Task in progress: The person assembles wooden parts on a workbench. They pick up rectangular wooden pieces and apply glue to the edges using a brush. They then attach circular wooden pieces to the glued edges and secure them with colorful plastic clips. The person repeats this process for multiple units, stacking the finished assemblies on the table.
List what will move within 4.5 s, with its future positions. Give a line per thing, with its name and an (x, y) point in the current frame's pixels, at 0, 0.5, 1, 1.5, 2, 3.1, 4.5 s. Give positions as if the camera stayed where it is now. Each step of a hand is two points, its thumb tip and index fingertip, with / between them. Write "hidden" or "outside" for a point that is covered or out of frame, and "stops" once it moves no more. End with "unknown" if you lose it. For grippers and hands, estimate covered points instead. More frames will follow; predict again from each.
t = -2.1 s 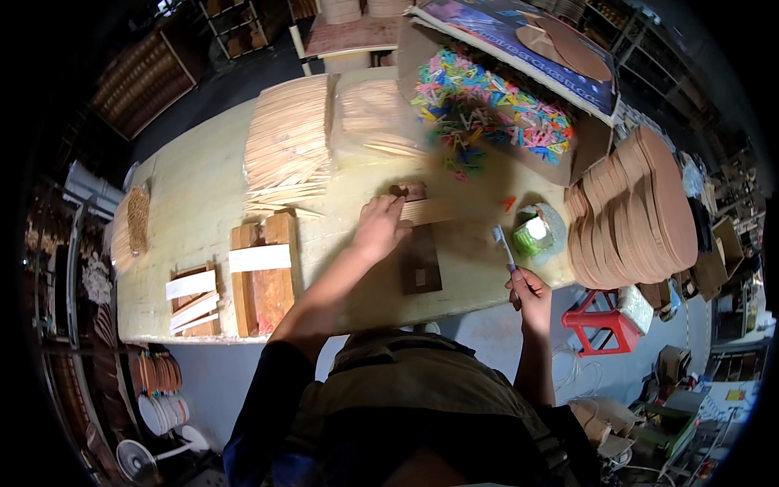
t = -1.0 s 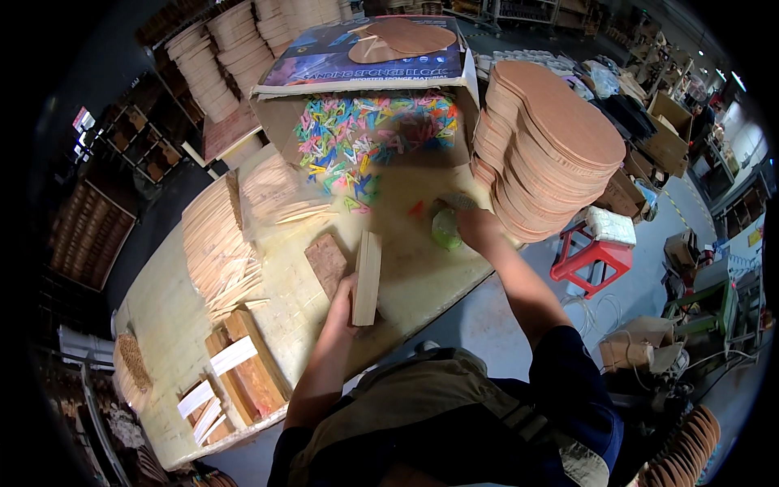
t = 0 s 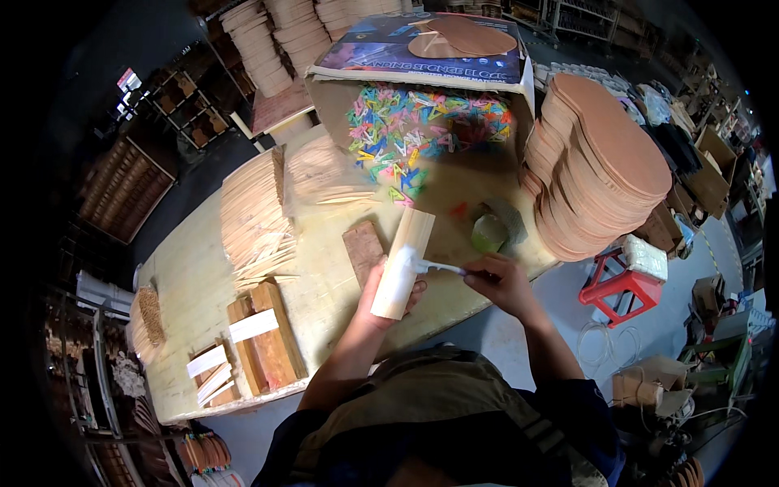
bundle of wooden strips: (403, 264) (416, 289) (405, 278) (396, 276) (390, 273) (362, 261) (373, 269)
purple and white glue toothbrush: (446, 268) (454, 215) (440, 210) (451, 221) (426, 250) (405, 292) (403, 265)
left hand: (388, 260)/(417, 264) (400, 279)/(431, 296) (386, 273)/(417, 283) (376, 269)/(406, 276) (369, 267)/(403, 275) (341, 259)/(376, 250) (349, 270)/(382, 259)
right hand: (469, 276)/(468, 266) (441, 243)/(436, 243) (442, 239)/(445, 234) (460, 244)/(464, 241) (440, 247)/(448, 248) (422, 295)/(424, 286) (409, 276)/(412, 265)

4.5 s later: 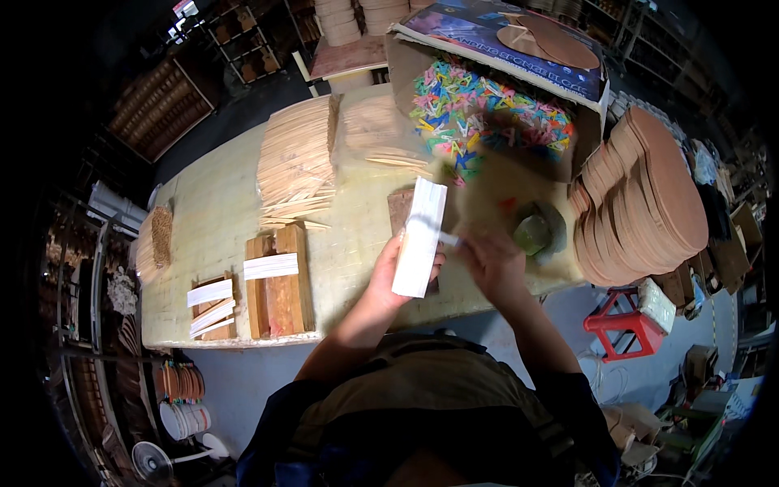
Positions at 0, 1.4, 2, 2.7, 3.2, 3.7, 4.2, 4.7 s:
bundle of wooden strips: (420, 237) (416, 247) (408, 247) (415, 249) (403, 238) (369, 236) (319, 271) (272, 298)
purple and white glue toothbrush: (454, 241) (490, 207) (461, 228) (475, 225) (451, 235) (479, 243) (507, 248) (509, 241)
left hand: (396, 232)/(432, 230) (392, 242)/(430, 250) (383, 239)/(424, 246) (394, 244)/(429, 249) (378, 230)/(418, 234) (351, 236)/(386, 227) (293, 286)/(310, 256) (266, 313)/(266, 290)
right hand: (457, 254)/(464, 244) (492, 227)/(496, 223) (475, 244)/(479, 238) (480, 235)/(483, 231) (461, 249)/(466, 243) (476, 251)/(474, 250) (510, 248)/(512, 244) (523, 248)/(524, 243)

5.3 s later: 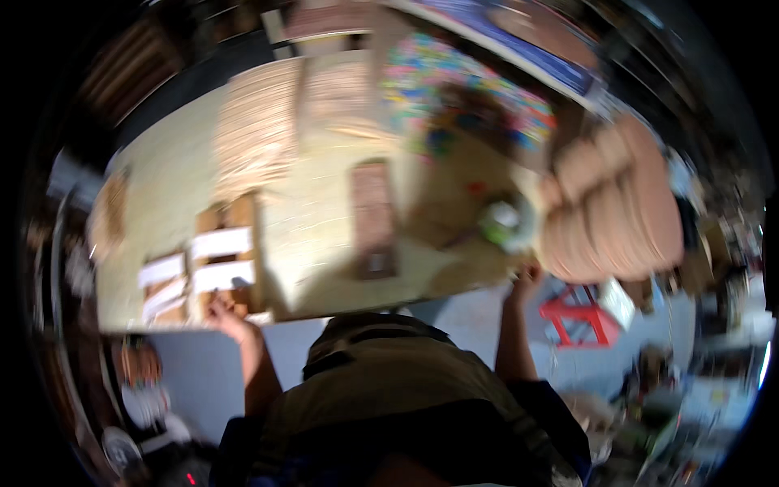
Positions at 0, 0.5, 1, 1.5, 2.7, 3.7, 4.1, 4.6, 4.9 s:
guitar-shaped wooden panel: (652, 192) (652, 192) (652, 192) (652, 192) (652, 192) (650, 186) (656, 193) (652, 191) (674, 183)
left hand: (218, 298)/(221, 289) (473, 269)/(472, 266) (499, 264)/(500, 271) (476, 237)/(473, 212) (614, 248)/(642, 225) (625, 251)/(646, 231) stops
right hand: (523, 262)/(530, 258) (518, 246)/(516, 243) (522, 248)/(520, 247) (503, 247)/(502, 238) (687, 240)/(686, 239) (693, 216)/(687, 223) (681, 218)/(679, 223) (686, 210)/(683, 215) (717, 206)/(712, 205)

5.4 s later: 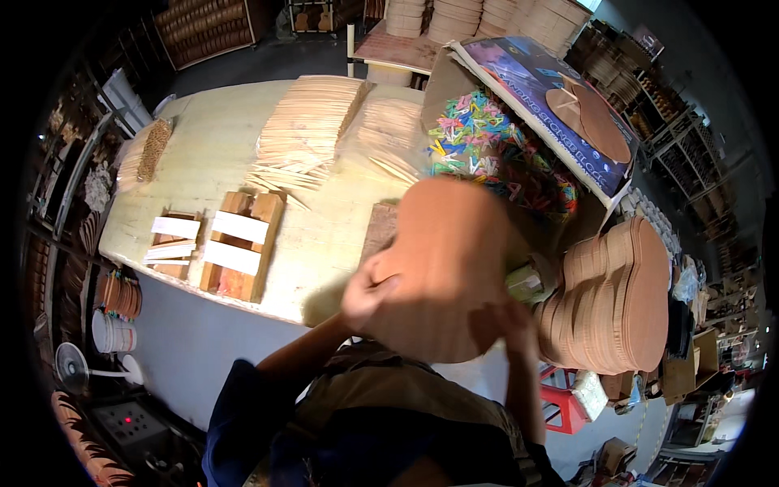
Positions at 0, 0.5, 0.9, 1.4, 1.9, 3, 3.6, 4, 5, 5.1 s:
guitar-shaped wooden panel: (441, 270) (384, 265) (381, 253) (380, 243) (383, 235) (377, 251) (380, 257) stops
thin wooden brace strip: hidden hidden hidden hidden hidden hidden hidden hidden (223, 256) (267, 237)
left hand: (396, 279)/(392, 251) (344, 270)/(343, 255) (391, 242)/(397, 220) (395, 263)/(391, 233) (396, 265)/(389, 236) (390, 244)/(385, 218) (338, 272)/(329, 253) (278, 269)/(273, 265) (224, 259)/(227, 253) (267, 242)/(267, 236)
right hand: (500, 313)/(499, 306) (429, 296)/(428, 286) (463, 231)/(465, 224) (559, 152)/(566, 154) (540, 144)/(546, 146) (433, 241)/(436, 222) (441, 258)/(446, 253) (446, 263)/(452, 261) stops

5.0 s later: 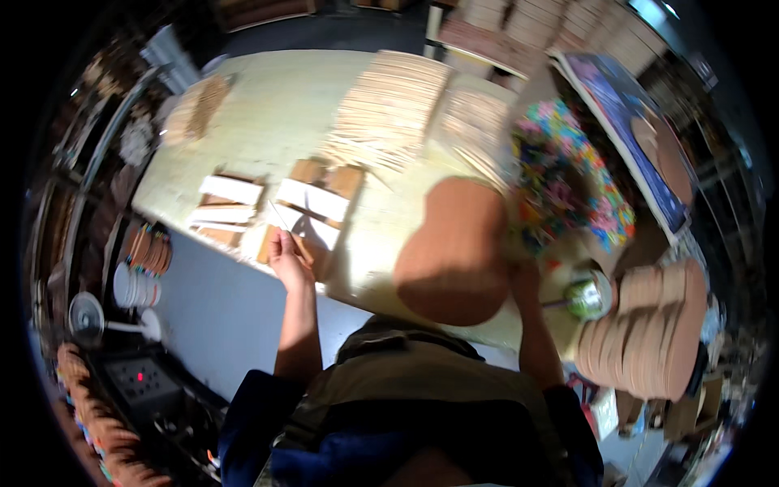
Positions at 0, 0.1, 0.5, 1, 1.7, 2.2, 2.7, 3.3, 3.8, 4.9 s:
thin wooden brace strip: (285, 228) (346, 215) (459, 241) stops
pink plastic clip: hidden hidden (519, 261) (507, 251) stops
yellow-green plastic clip: hidden hidden hidden hidden (518, 198) (415, 218) hidden hidden (415, 225) (415, 225)
left hand: (287, 231)/(290, 225) (346, 221)/(346, 214) (464, 241)/(463, 242) (466, 242)/(465, 242) (467, 243)/(466, 244) (472, 244)/(471, 235) (471, 245)/(473, 245) (439, 231)/(442, 217) (237, 248)/(228, 246) (228, 235)/(233, 238)
right hand: (511, 267)/(514, 268) (510, 267)/(517, 263) (521, 253)/(516, 252) (511, 256)/(506, 253) (506, 204)/(509, 195) (398, 209)/(401, 211) (501, 188)/(505, 182) (521, 259)/(530, 261) (525, 267)/(538, 260) (515, 263)/(537, 257)

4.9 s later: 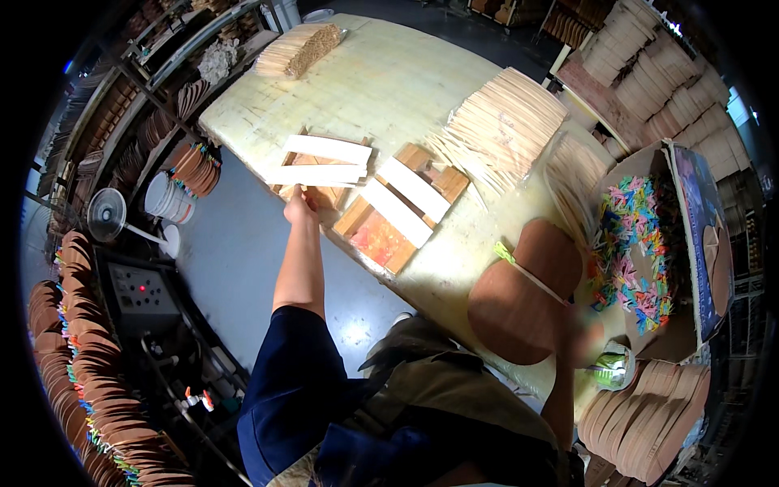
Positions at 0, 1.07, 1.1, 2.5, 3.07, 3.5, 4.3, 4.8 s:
thin wooden brace strip: hidden hidden hidden (291, 158) (521, 305) stops
white plastic clip: hidden hidden hidden hidden (573, 337) (549, 340) (546, 337) hidden
left hand: (299, 187)/(303, 192) (312, 171)/(310, 182) (313, 168)/(310, 180) (301, 176)/(302, 175) (511, 301)/(512, 297) (514, 305)/(516, 303) stops
right hand: (567, 318)/(588, 319) (567, 334)/(575, 321) (568, 334)/(575, 321) (568, 330)/(576, 323) (577, 338)/(574, 332) (567, 343)/(564, 338) (578, 326)/(582, 322) (558, 264)/(567, 257)

